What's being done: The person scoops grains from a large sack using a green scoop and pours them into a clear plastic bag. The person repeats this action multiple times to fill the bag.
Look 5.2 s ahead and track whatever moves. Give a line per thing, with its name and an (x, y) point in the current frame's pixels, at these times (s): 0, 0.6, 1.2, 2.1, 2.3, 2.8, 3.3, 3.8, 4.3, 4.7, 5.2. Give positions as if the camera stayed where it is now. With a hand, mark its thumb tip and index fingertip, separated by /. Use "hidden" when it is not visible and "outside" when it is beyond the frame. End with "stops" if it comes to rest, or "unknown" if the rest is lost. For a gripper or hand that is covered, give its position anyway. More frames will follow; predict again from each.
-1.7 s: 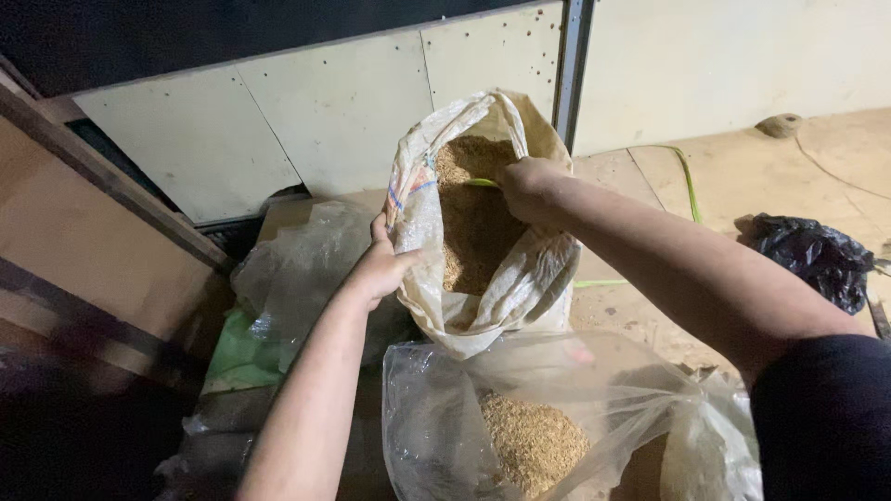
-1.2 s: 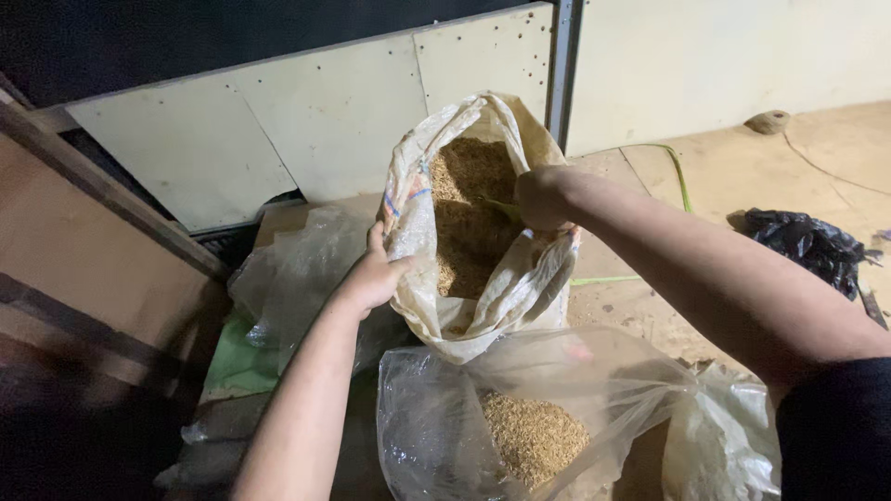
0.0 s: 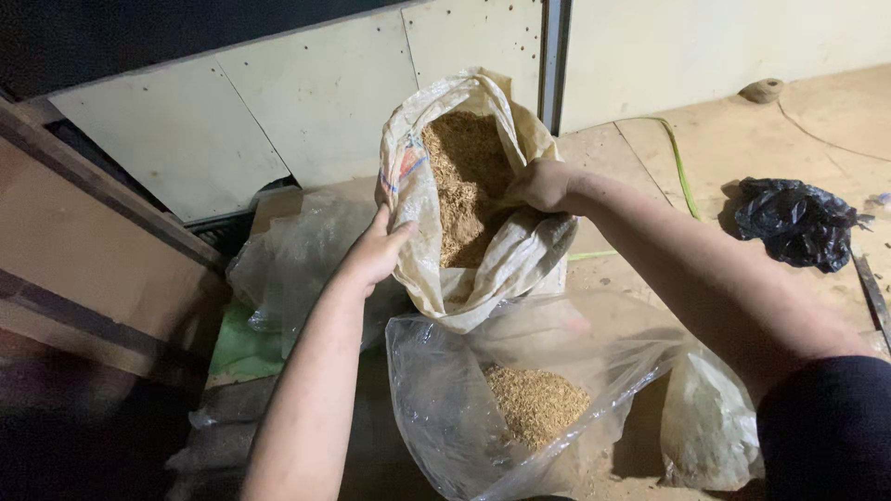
green plastic scoop: (490, 205) (504, 179) (520, 237) (600, 278) (588, 252) (496, 162) (511, 137) (479, 194) (494, 217) (493, 195) (508, 190)
large white woven grain sack: (476, 202) (480, 203) (480, 203) (480, 203) (480, 203) (465, 207) (473, 203) (481, 210) (479, 215) (481, 207) (488, 225)
left hand: (413, 224)/(394, 199) (348, 205)/(336, 187) (357, 278)/(359, 247) (399, 359)/(382, 309) (416, 341)/(389, 287) (427, 240)/(383, 200) (422, 243)/(412, 183) (433, 242)/(417, 189) (427, 244)/(417, 185) (418, 233)/(402, 183) (425, 214)/(390, 169)
right hand: (507, 199)/(503, 203) (541, 182)/(514, 178) (582, 241)/(544, 236) (663, 334)/(650, 284) (643, 300)/(635, 265) (524, 188)/(519, 184) (511, 165)/(517, 162) (487, 203)/(493, 198) (513, 217)/(507, 207) (525, 190)/(518, 189) (561, 201)/(528, 192)

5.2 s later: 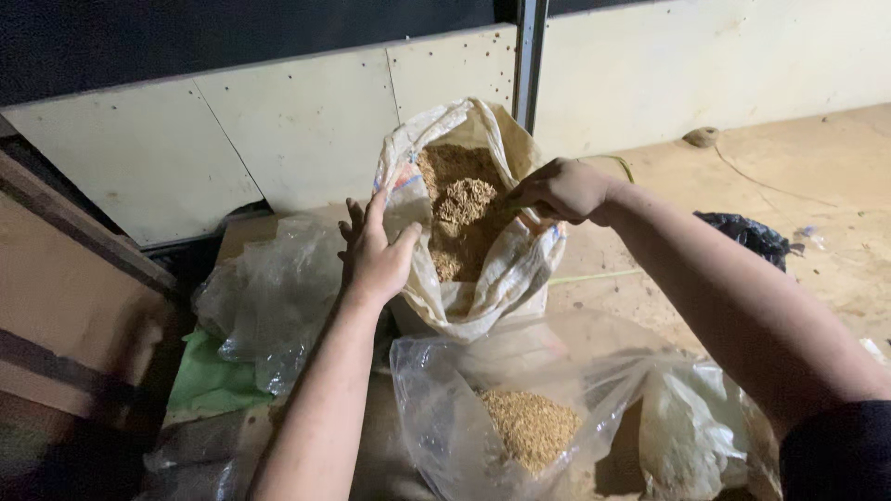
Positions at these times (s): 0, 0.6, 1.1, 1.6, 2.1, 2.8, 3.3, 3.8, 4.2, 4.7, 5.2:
green plastic scoop: (490, 205) (550, 302) (640, 298) (632, 274) (624, 286) (706, 296) (529, 222) (472, 266) (456, 247) (463, 217) (470, 225)
clear plastic bag of grain: (522, 415) (522, 415) (522, 415) (540, 394) (536, 392) (533, 395) (520, 415) stops
large white woven grain sack: (471, 223) (471, 223) (471, 223) (471, 223) (471, 223) (471, 223) (471, 223) (456, 205) (456, 205) (451, 213) (448, 208)
left hand: (417, 226)/(381, 185) (417, 330)/(381, 274) (405, 402)/(365, 345) (400, 372)/(401, 378) (394, 343)/(401, 348) (387, 357)/(384, 345) (427, 298)/(397, 258) (431, 291)/(446, 268) (449, 306)/(450, 292) (442, 328)/(448, 309) (433, 335)/(446, 327)
right hand: (539, 214)/(509, 206) (598, 302)/(578, 296) (706, 353)/(705, 323) (663, 329)/(676, 328) (676, 341)/(694, 347) (721, 347)/(740, 326) (581, 255)/(572, 230) (511, 250)/(512, 251) (471, 259)/(483, 249) (477, 229)/(472, 223) (489, 233)/(471, 217)

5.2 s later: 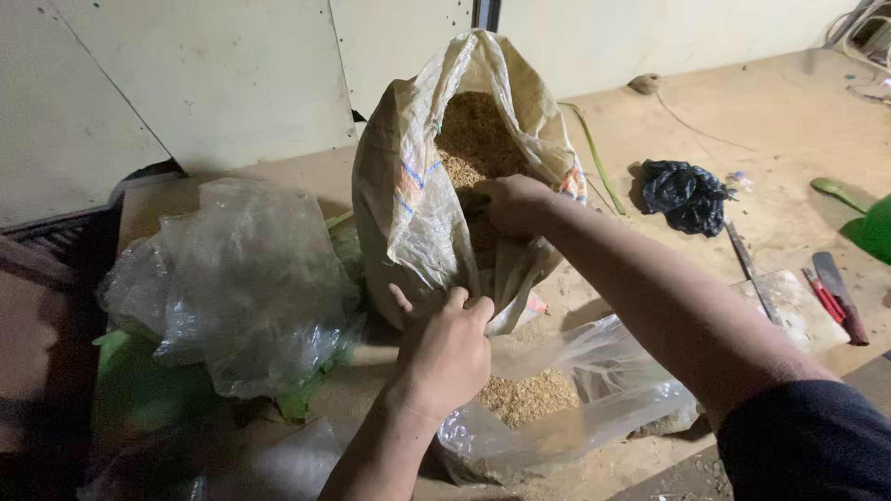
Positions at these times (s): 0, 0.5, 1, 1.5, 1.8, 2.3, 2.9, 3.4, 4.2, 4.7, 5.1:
green plastic scoop: (471, 199) (476, 198) (474, 194) (503, 160) (527, 143) (618, 182) (643, 292) (581, 201) hidden hidden (481, 197)
clear plastic bag of grain: (546, 404) (546, 404) (546, 404) (558, 393) (568, 395) (566, 392) (559, 382) (544, 395) stops
large white woven grain sack: (466, 184) (475, 182) (491, 192) (491, 192) (491, 192) (491, 192) (491, 192) (491, 192) (482, 193) (467, 188) (461, 177)
left hand: (473, 335)/(482, 323) (476, 334)/(481, 317) (496, 337)/(470, 289) (608, 442)/(600, 438) (649, 486)/(634, 475) outside/(637, 474) outside/(674, 485) (551, 304)/(518, 256) (473, 276)/(441, 208) (450, 264)/(436, 209) (449, 257)/(432, 204)
right hand: (495, 208)/(470, 189) (482, 214)/(486, 206) (489, 206)/(477, 186) (520, 179)/(511, 144) (551, 163)/(544, 144) (668, 191)/(646, 184) (748, 304)/(727, 293) (622, 195)/(594, 194) (504, 210)/(496, 205) (494, 190)/(480, 182) (504, 205)/(483, 186)

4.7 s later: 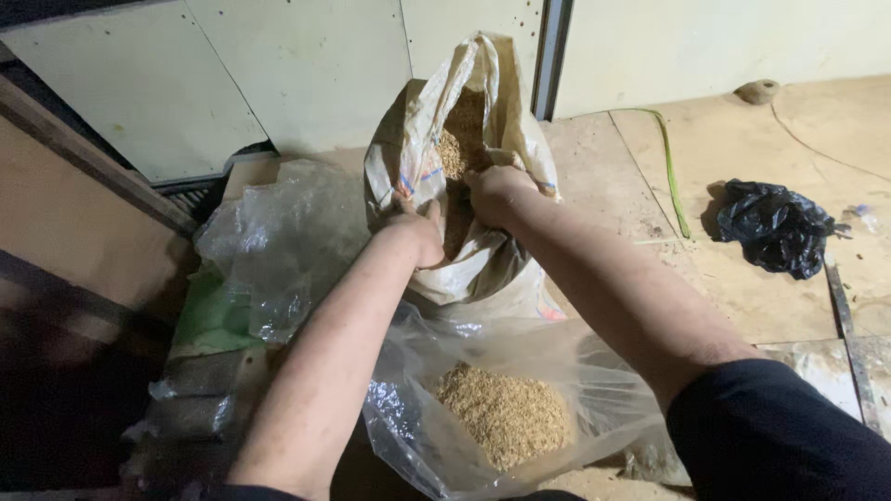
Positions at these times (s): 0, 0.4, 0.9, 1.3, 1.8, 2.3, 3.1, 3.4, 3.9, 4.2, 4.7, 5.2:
green plastic scoop: hidden (466, 188) (469, 176) (462, 170) (473, 154) (497, 195) (584, 265) (568, 295) (551, 224) (539, 191) (480, 245) (450, 233)
clear plastic bag of grain: (508, 404) (508, 404) (508, 404) (508, 404) (508, 404) (508, 404) (502, 392) (511, 395) (493, 376) (483, 381) stops
large white woven grain sack: (464, 178) (459, 167) (458, 166) (439, 171) (447, 177) stops
left hand: (429, 248)/(430, 195) (429, 241)/(427, 190) (431, 244)/(432, 179) (400, 204)/(384, 172) (391, 193)/(373, 163) (351, 209)/(347, 181) (372, 317)/(353, 324) (366, 324)/(364, 331) (347, 304)/(343, 305) (392, 272)/(362, 244) (420, 311)/(428, 289) (413, 308)/(441, 302)
right hand: (478, 182)/(472, 173) (485, 198)/(472, 177) (483, 182)/(482, 178) (480, 185)/(482, 172) (503, 173)/(506, 165) (546, 229)/(555, 218) (608, 332)/(629, 295) (617, 337)/(628, 321) (602, 258)/(614, 236) (584, 214)/(566, 192) (529, 221)/(503, 229) (478, 208)/(464, 204)

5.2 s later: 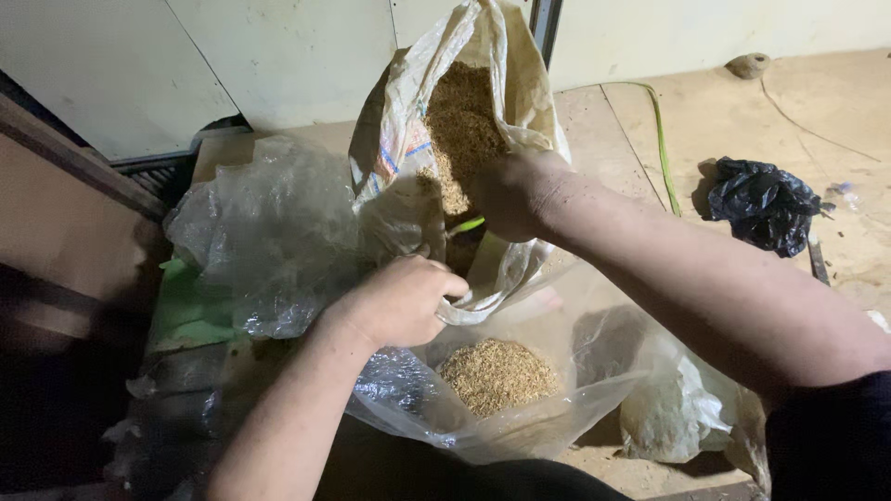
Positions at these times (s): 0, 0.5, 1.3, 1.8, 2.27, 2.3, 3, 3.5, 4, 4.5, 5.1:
green plastic scoop: (468, 225) (460, 169) (460, 162) (470, 155) (484, 147) (485, 149) (576, 253) (561, 239) (473, 160) (474, 102) (476, 159)
left hand: (438, 311)/(466, 302) (444, 315)/(461, 314) (469, 305)/(465, 288) (469, 345)/(463, 269) (510, 458)/(501, 384) (512, 459)/(504, 379) (517, 456)/(507, 448) (519, 493)/(503, 447) (451, 203)/(386, 117) (426, 238)/(395, 153) (435, 229)/(389, 154)
right hand: (498, 199)/(481, 193) (482, 173)/(473, 158) (478, 172)/(473, 171) (501, 178)/(485, 162) (509, 174)/(503, 146) (513, 176)/(506, 149) (651, 286)/(634, 273) (664, 281)/(644, 261) (506, 160)/(516, 170) (493, 121)/(500, 127) (499, 164)/(499, 158)

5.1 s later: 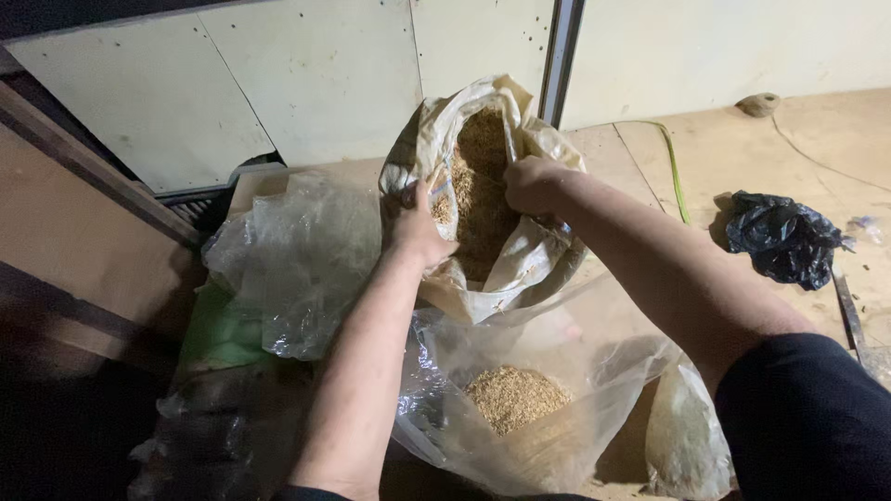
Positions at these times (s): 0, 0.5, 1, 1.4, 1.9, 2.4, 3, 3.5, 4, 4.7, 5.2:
green plastic scoop: (494, 182) (493, 201) (501, 203) (501, 206) (493, 201) (510, 158) (545, 207) (595, 322) (547, 194) (524, 191) (515, 222)
clear plastic bag of grain: (518, 397) (518, 397) (518, 397) (518, 397) (518, 397) (518, 397) (539, 401) (543, 408) (534, 393) stops
left hand: (455, 247)/(414, 177) (446, 248)/(413, 185) (453, 253)/(417, 181) (450, 250)/(414, 177) (450, 247)/(421, 185) (531, 408)/(511, 360) (559, 421)/(554, 418) (601, 469)/(595, 455) (439, 260)/(401, 250) (432, 243)/(395, 219) (455, 275)/(406, 199)
right hand: (516, 187)/(516, 182) (515, 206)/(515, 205) (521, 202)/(515, 197) (526, 202)/(520, 187) (511, 192)/(518, 145) (536, 161)/(530, 178) (578, 219)/(549, 218) (648, 330)/(612, 319) (609, 204)/(581, 185) (569, 184)/(525, 178) (534, 226)/(529, 227)

